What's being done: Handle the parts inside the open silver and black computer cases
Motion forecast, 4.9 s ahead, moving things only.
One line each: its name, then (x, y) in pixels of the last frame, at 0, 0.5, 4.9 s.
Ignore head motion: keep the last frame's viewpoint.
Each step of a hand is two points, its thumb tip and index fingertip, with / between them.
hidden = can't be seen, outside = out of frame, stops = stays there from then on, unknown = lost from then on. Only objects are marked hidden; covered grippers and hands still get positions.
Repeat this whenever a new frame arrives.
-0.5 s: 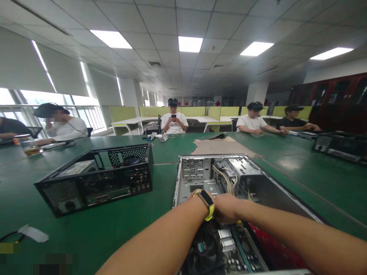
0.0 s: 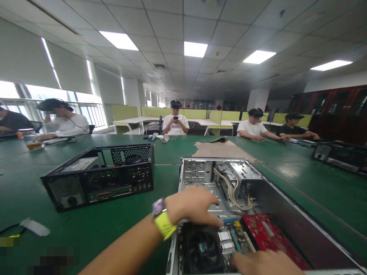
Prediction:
open silver computer case: (247, 223) (235, 205) (235, 154)
left hand: (218, 230)/(217, 207) (184, 209)/(183, 189) unknown
right hand: (235, 268)/(241, 273) (230, 218)/(240, 219) (218, 157)/(222, 149)

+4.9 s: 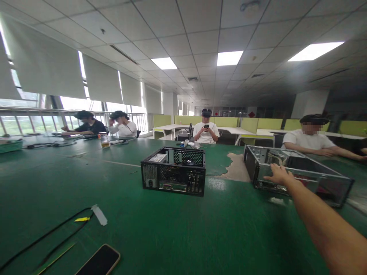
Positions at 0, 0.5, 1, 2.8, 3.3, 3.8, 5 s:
open silver computer case: (292, 174) (288, 172) (294, 180) hidden hidden outside (327, 182)
open black computer case: (174, 171) (174, 171) (174, 171) (174, 171) (174, 171) (174, 171) (207, 212)
right hand: (266, 175)/(270, 165) (265, 171)/(270, 167) (268, 181)/(277, 178) outside unknown

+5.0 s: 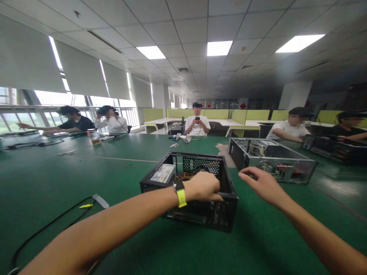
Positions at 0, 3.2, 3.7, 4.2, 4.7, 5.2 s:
open silver computer case: (270, 160) (265, 159) (275, 216) (265, 233) (265, 233) (258, 226)
open black computer case: (190, 189) (150, 168) stops
right hand: (242, 174)/(239, 175) (250, 162)/(254, 160) (219, 219)/(233, 223) (244, 237)/(239, 229) (236, 226)/(232, 223) (258, 257)/(257, 254)

